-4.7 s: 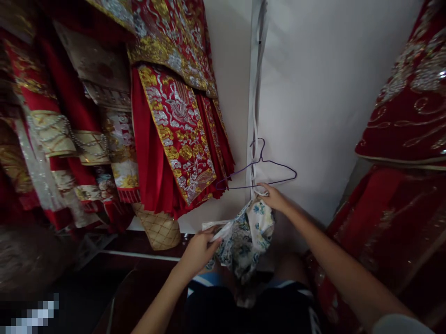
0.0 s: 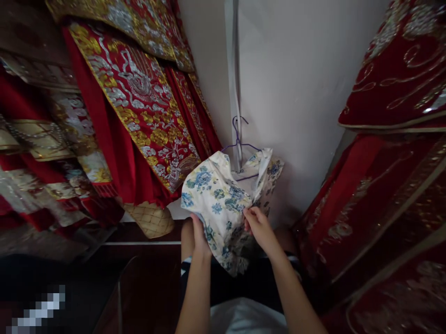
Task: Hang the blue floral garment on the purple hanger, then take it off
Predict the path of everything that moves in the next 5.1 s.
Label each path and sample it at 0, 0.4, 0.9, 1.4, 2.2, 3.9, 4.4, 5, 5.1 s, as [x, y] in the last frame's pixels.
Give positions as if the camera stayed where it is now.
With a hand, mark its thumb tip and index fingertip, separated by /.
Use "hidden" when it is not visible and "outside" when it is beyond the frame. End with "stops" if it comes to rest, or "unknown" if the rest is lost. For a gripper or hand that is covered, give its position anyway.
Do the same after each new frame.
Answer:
white and blue floral garment: [229, 204] [229, 201] [229, 203] [236, 196] [236, 197] [250, 200] [249, 229] [238, 250] [242, 243]
right hand: [242, 210]/[246, 217] [246, 204]/[249, 212] [251, 210]/[252, 220] [241, 215]/[239, 225] [241, 163]/[239, 169] [270, 209]/[268, 215] [268, 210]/[265, 215] [231, 238]/[228, 232] [237, 234]/[235, 229]

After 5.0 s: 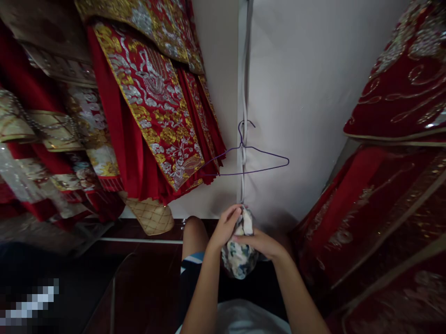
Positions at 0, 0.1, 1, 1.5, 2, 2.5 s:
white and blue floral garment: [240, 250] [244, 244] [242, 231] [232, 218] [238, 220] [244, 217]
purple wire hanger: [243, 159] [243, 159] [243, 159] [243, 159] [243, 159] [256, 161]
left hand: [241, 210]/[247, 212] [239, 215]/[251, 222] unknown
right hand: [233, 238]/[230, 232] [240, 234]/[237, 230] [258, 198]/[268, 204] [245, 176]/[245, 177] [259, 181]/[267, 190] [258, 184]/[263, 192]

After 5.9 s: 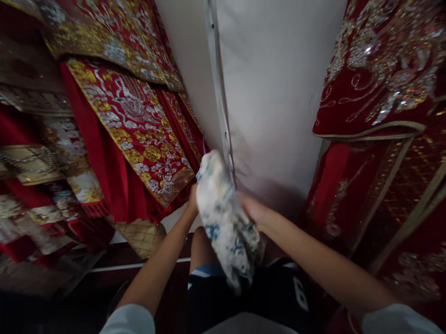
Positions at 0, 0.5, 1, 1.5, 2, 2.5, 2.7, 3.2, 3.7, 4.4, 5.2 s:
white and blue floral garment: [226, 218] [196, 258] [241, 203] [233, 208] [230, 209] [230, 210] [228, 210] [239, 202] [240, 205] [234, 200] [237, 201]
purple wire hanger: [205, 150] [194, 205] [245, 161] [222, 168] [227, 168] stops
right hand: [212, 205]/[207, 222] [254, 201]/[251, 200] [300, 176]/[297, 181] [286, 170]/[283, 173] [245, 227]/[249, 236] [244, 231]/[246, 238] [245, 231]/[248, 239] [244, 195]/[245, 202] [240, 171]/[240, 176] [239, 199]/[242, 205] [234, 224]/[239, 229]

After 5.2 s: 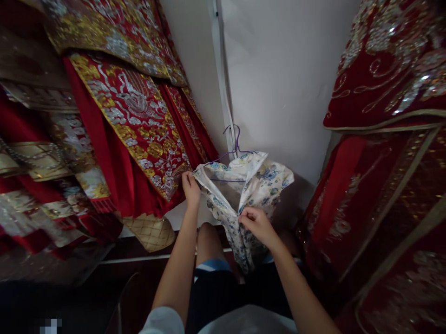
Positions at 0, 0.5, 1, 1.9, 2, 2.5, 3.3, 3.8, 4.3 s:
white and blue floral garment: [242, 197] [248, 200] [246, 206] [257, 253] [264, 251] [251, 240] [244, 216] [247, 215] [243, 223]
purple wire hanger: [237, 157] [237, 157] [237, 157] [237, 157] [237, 157] [237, 157] [237, 157] [237, 157] [248, 165]
right hand: [240, 219]/[245, 225] [243, 221]/[247, 227] [245, 225]/[247, 231] [266, 214]/[253, 223] [274, 214]/[259, 219] [251, 190]/[251, 188] [264, 178]/[271, 181] [266, 183]/[269, 186] [266, 188]/[258, 183]

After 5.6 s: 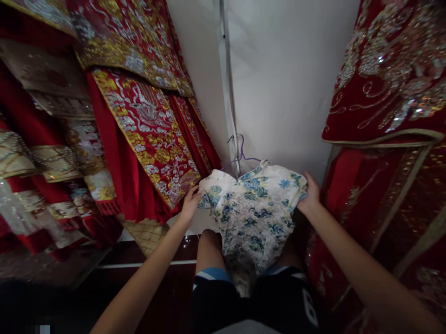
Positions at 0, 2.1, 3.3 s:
white and blue floral garment: [251, 213] [234, 217] [240, 205]
right hand: [301, 165]/[287, 169] [257, 235]/[255, 238] [242, 195]/[240, 202]

